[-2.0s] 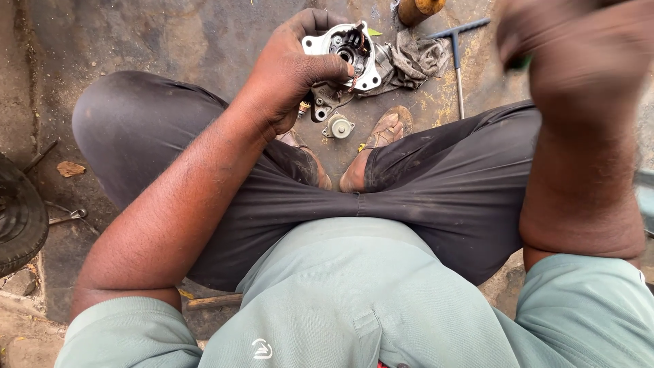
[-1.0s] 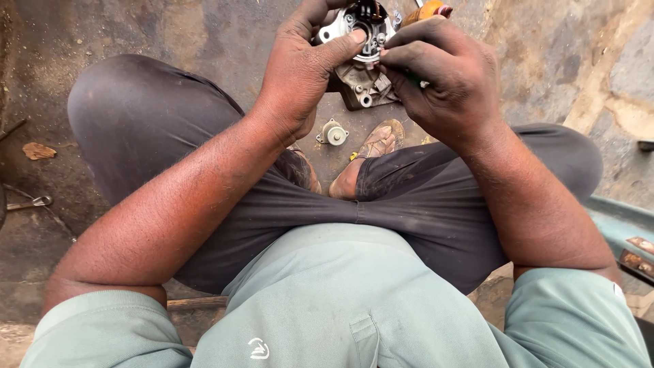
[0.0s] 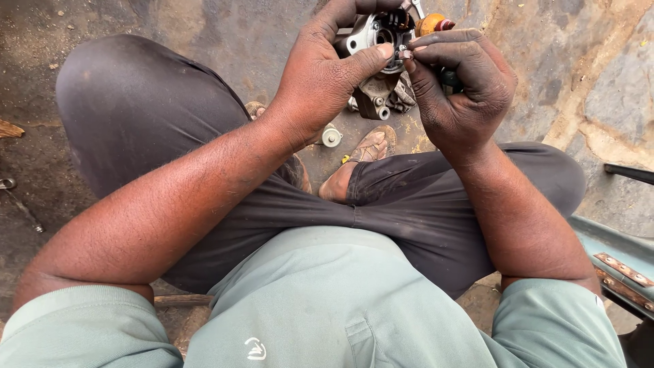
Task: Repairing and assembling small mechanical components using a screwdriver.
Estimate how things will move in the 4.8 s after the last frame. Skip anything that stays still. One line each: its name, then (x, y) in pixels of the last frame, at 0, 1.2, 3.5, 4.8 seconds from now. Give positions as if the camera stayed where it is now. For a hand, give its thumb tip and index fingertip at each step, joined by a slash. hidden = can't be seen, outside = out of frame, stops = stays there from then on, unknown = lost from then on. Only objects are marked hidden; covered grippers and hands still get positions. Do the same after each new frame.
silver starter motor housing: (382, 46) (376, 43) (402, 63) (400, 65)
green-handled screwdriver: (450, 79) (441, 90) hidden (416, 72)
left hand: (388, 52)/(388, 11) (395, 70)/(389, 10) (400, 85)/(407, 35) (398, 83)/(406, 35)
right hand: (404, 57)/(420, 56) (396, 69)/(412, 56) unknown

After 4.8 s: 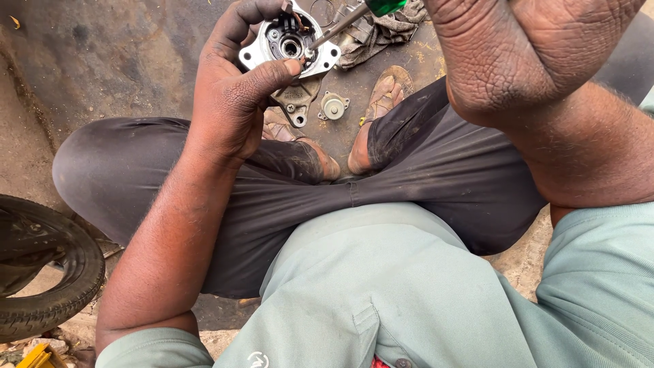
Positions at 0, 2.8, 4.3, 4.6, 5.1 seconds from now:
silver starter motor housing: (290, 49) (284, 56) (269, 72) (268, 72) (272, 81)
green-handled screwdriver: (370, 7) (340, 18) (317, 65) (312, 68) (324, 57)
left hand: (297, 70)/(278, 15) (286, 52)/(274, 22) (247, 45)/(258, 29) (254, 48)/(263, 35) (266, 52)/(274, 40)
right hand: (539, 43)/(541, 35) (577, 73)/(586, 57) (293, 81)/(289, 59) (289, 90)/(283, 66) (305, 86)/(294, 67)

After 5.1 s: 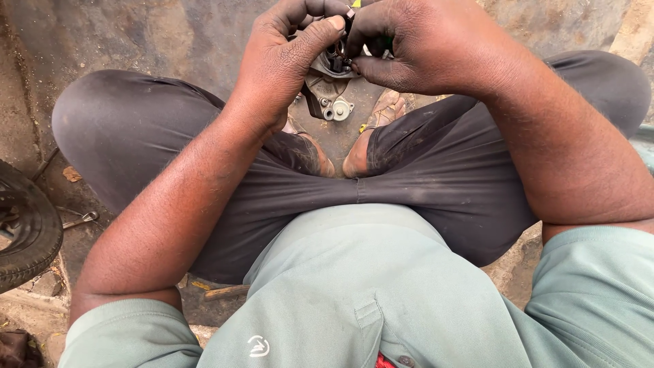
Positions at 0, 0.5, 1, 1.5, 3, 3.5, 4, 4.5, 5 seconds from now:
silver starter motor housing: (330, 56) (330, 54) (331, 50) (328, 47) (318, 46) stops
green-handled screwdriver: (386, 45) (384, 40) (377, 37) (377, 38) (384, 23) (382, 26) (388, 33) (390, 15) (395, 13)
left hand: (336, 25)/(343, 18) (337, 24)/(344, 15) (336, 23)/(339, 13) (323, 3)/(333, 10) (310, 13)/(311, 14) (314, 18)/(319, 17) (313, 13)/(318, 16) (313, 17)/(316, 11) (317, 24)/(316, 20)
right hand: (360, 69)/(354, 48) (357, 69)/(355, 43) (353, 64)/(355, 44) (347, 56)/(336, 33) (348, 47)/(350, 40) (346, 49)/(342, 39) (342, 67)/(335, 41) (345, 41)/(340, 27) (355, 34)/(346, 22)

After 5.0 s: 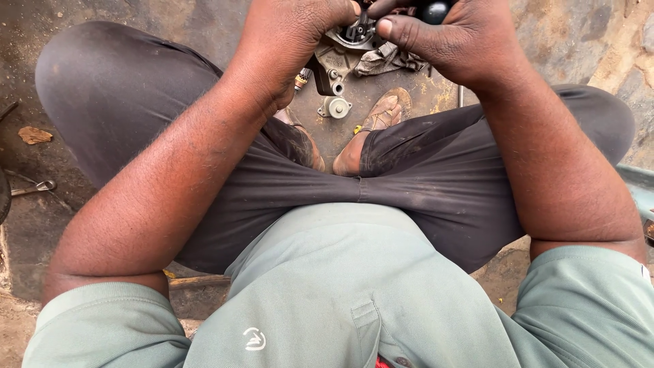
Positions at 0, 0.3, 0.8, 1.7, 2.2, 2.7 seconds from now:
green-handled screwdriver: (434, 14) (426, 29) (418, 31) (413, 28) (420, 15) (418, 18)
left hand: (352, 11)/(349, 7) (353, 18)/(353, 13) (352, 23)/(352, 21) (353, 25)/(354, 21) (358, 12)/(354, 4) (358, 7)/(351, 1)
right hand: (391, 28)/(383, 14) (380, 35)/(378, 25) (378, 36)/(375, 27) (371, 33)/(370, 20) (376, 31)/(392, 9) (371, 33)/(389, 9)

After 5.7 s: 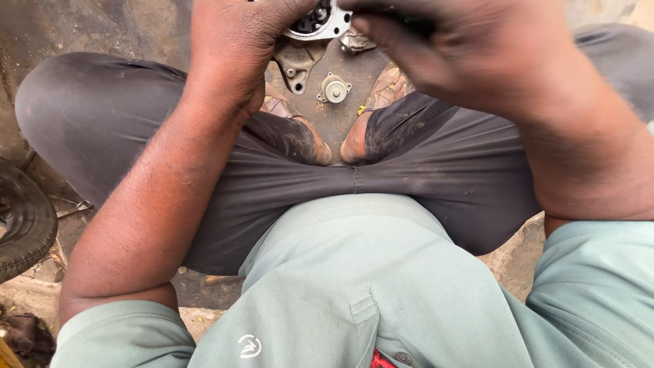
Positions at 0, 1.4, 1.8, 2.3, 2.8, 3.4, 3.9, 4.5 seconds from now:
silver starter motor housing: (312, 18) hidden (310, 24) (312, 27) (291, 22) (290, 17) (284, 16) (283, 16)
green-handled screwdriver: (419, 26) hidden hidden hidden hidden (363, 36) (367, 37) (382, 21)
right hand: (388, 27)/(376, 6) (340, 22)/(325, 17) (331, 22)/(316, 16) (333, 26)/(311, 28) (332, 39)/(319, 27) (335, 45)/(323, 24) (328, 32)/(320, 15) (330, 20)/outside

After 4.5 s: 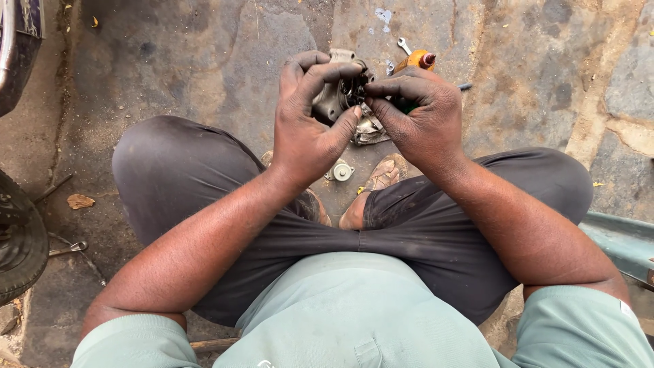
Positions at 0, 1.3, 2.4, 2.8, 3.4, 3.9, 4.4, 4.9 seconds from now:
green-handled screwdriver: (405, 105) (408, 105) (405, 106) (407, 107) (403, 125) (396, 133) (394, 132) (407, 114)
left hand: (356, 114)/(352, 71) (361, 117)/(370, 88) (360, 121)/(368, 88) (359, 119)/(363, 84) (361, 118)/(369, 89) stops
right hand: (369, 100)/(369, 86) (370, 98)/(376, 94) (366, 96)/(382, 91) (369, 96)/(380, 91) (371, 96)/(380, 91) (374, 97)/(376, 92) (377, 93)/(377, 92) (367, 97)/(380, 99)

